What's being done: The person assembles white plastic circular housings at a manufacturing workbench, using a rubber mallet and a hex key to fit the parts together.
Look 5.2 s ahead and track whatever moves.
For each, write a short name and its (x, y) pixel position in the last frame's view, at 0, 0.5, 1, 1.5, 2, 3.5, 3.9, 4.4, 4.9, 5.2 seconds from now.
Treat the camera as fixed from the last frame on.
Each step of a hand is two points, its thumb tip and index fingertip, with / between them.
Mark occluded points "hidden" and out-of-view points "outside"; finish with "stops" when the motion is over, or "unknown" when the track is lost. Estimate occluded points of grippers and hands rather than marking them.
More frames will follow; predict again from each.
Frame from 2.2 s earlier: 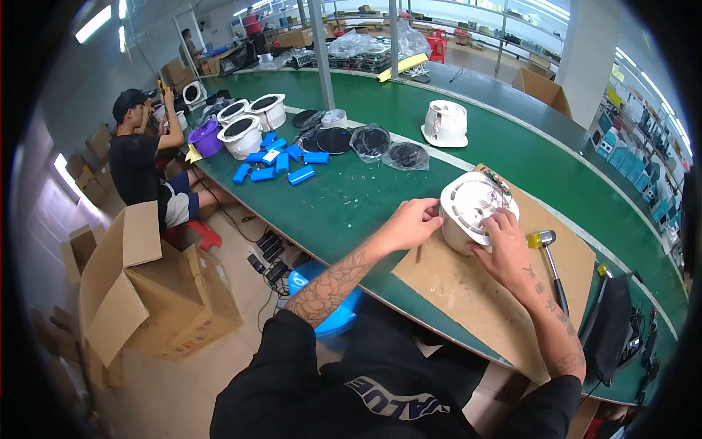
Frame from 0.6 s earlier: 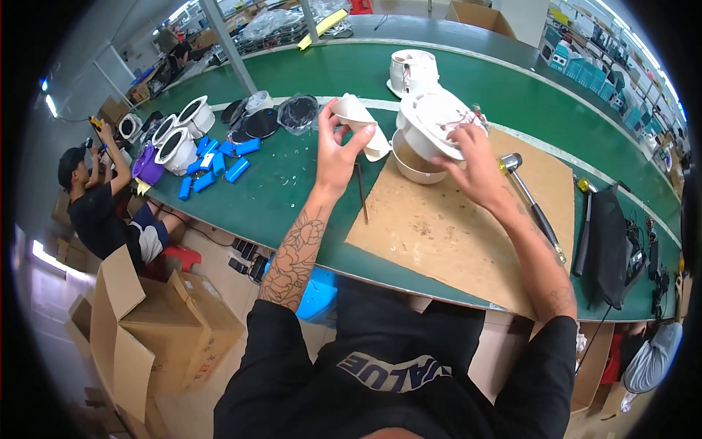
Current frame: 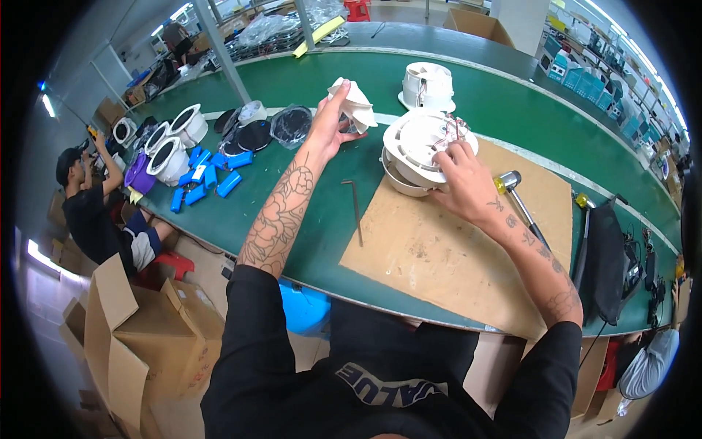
white plastic circular housing: (428, 149) (518, 120) (624, 168) stops
white plastic circular housing: (428, 87) (428, 87) (461, 86) (456, 112) (453, 195) (453, 195) (453, 195) (453, 195) (453, 195) (457, 186)
white plastic fan impeller: (352, 105) (391, 73) (525, 118) stops
white plastic fan impeller: hidden (440, 75) (460, 81) hidden hidden hidden hidden hidden hidden hidden
mallet with yellow and black head: (525, 214) (525, 214) (525, 214) (525, 214) (525, 214) (541, 178) (506, 176) (551, 174) (534, 222) (534, 222)
L-shaped metal hex key: (356, 210) (356, 210) (356, 210) (356, 210) (356, 210) (468, 165) (460, 165) (436, 138) (409, 175) (398, 189)
left hand: (346, 83)/(346, 91) (395, 93)/(365, 68) (441, 67)/(434, 81) (395, 75)/(425, 104) (366, 190)/(358, 178) (461, 178)/(463, 169) (454, 174)/(456, 168) (439, 142)/(441, 131) (412, 168)/(416, 163) (422, 160)/(427, 162)
right hand: (437, 191)/(439, 162) (515, 132)/(524, 114) (483, 86)/(485, 105) (467, 155)/(461, 115) (466, 236)/(467, 198) (553, 228)/(554, 220) (532, 225)/(533, 203) (560, 215)/(563, 204) (470, 239)/(483, 192) (457, 220)/(468, 200)

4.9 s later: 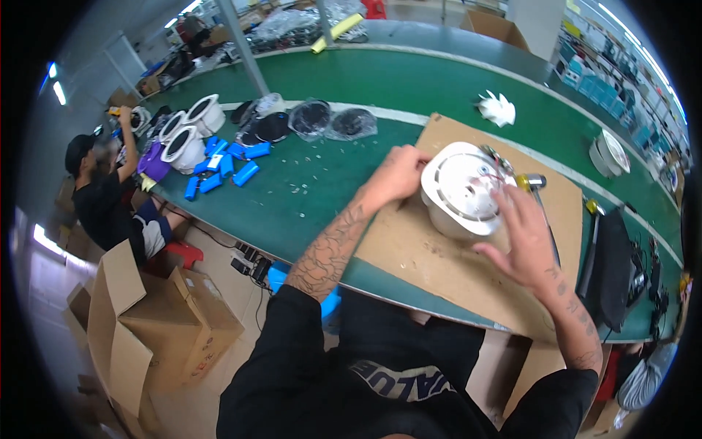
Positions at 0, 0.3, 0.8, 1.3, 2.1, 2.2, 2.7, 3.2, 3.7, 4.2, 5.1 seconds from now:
white plastic circular housing: (465, 190) (473, 184) (496, 162) (482, 176) (482, 190) (486, 185) (499, 103) (525, 110) stops
white plastic fan impeller: hidden hidden (465, 154) (412, 99) (430, 82) stops
mallet with yellow and black head: (543, 214) (543, 214) (543, 214) (543, 214) (543, 214) (543, 214) (543, 214) (542, 198) (560, 228) (550, 227) (542, 218)
L-shaped metal hex key: (428, 169) (416, 184) stops
left hand: (430, 165)/(433, 160) (440, 158)/(444, 160) (485, 188)/(459, 123) (394, 68)/(405, 87) (421, 77)/(416, 88) (424, 87)/(426, 98) (408, 151)/(407, 147) (417, 180)/(421, 175) (373, 189)/(375, 188) (316, 217)/(324, 219) (336, 226)/(343, 227)
right hand: (485, 237)/(499, 191) (473, 217)/(484, 198) (508, 190)/(510, 179) (481, 214)/(491, 201) (487, 239)/(487, 217) (485, 236)/(489, 210) (490, 127)/(495, 103) (537, 207)/(543, 202) (534, 215)/(536, 219) (524, 211)/(526, 212) (527, 215)/(532, 217)

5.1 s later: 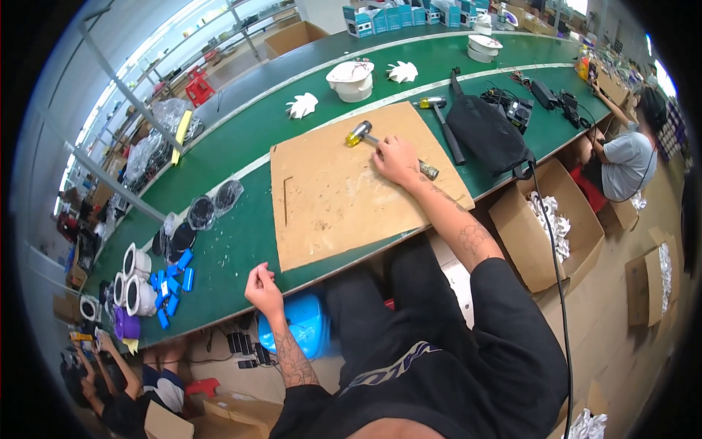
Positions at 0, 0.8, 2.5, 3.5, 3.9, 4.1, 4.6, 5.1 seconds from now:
L-shaped metal hex key: (285, 200) (285, 200) (285, 200) (293, 188) (297, 193) (296, 195) (293, 195) (305, 194)
left hand: (260, 266)/(266, 264) (272, 192)/(275, 196) (286, 203)/(288, 204) (300, 204)/(297, 197) (295, 206)/(294, 193) (293, 208)/(292, 197) (289, 205)/(287, 198) (301, 202)/(303, 194)
right hand: (375, 155)/(381, 152) (380, 157)/(384, 149) (380, 159)/(384, 155) (394, 162)/(398, 158) stops

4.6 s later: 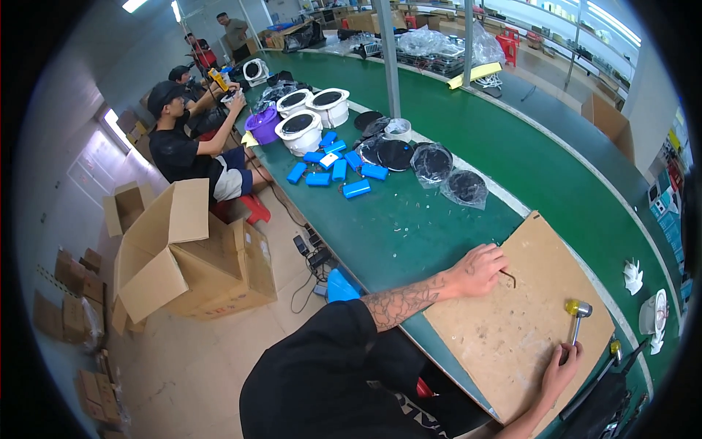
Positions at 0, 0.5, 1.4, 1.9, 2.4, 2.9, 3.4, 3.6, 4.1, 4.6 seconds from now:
L-shaped metal hex key: (503, 273) (509, 286) (508, 288) (508, 288) (510, 280) stops
left hand: (491, 273)/(498, 269) (499, 285)/(508, 283) (502, 288)/(508, 286) (505, 291)/(507, 287) (508, 281)/(509, 280) (508, 275)/(506, 276) stops

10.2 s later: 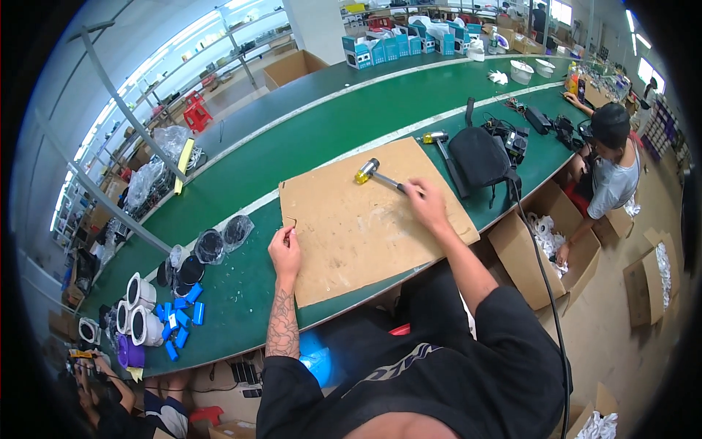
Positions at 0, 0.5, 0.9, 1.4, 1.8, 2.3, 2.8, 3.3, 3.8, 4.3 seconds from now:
black waist bag: (479, 158) (475, 156) (467, 171) (461, 180) (478, 159) (481, 168) (474, 160) (482, 153) stops
black cable: (547, 280) (524, 283) (481, 318) (480, 349) (545, 299) (543, 292) (549, 275) stops
right hand: (408, 186)/(411, 186) (501, 201)/(495, 198) (459, 256)/(458, 255) (443, 303)/(444, 302) (527, 244)/(517, 240) (533, 212)/(527, 209) (504, 159)/(500, 150) (496, 120)/(500, 132) (509, 137)/(526, 134) (519, 156)/(535, 141)

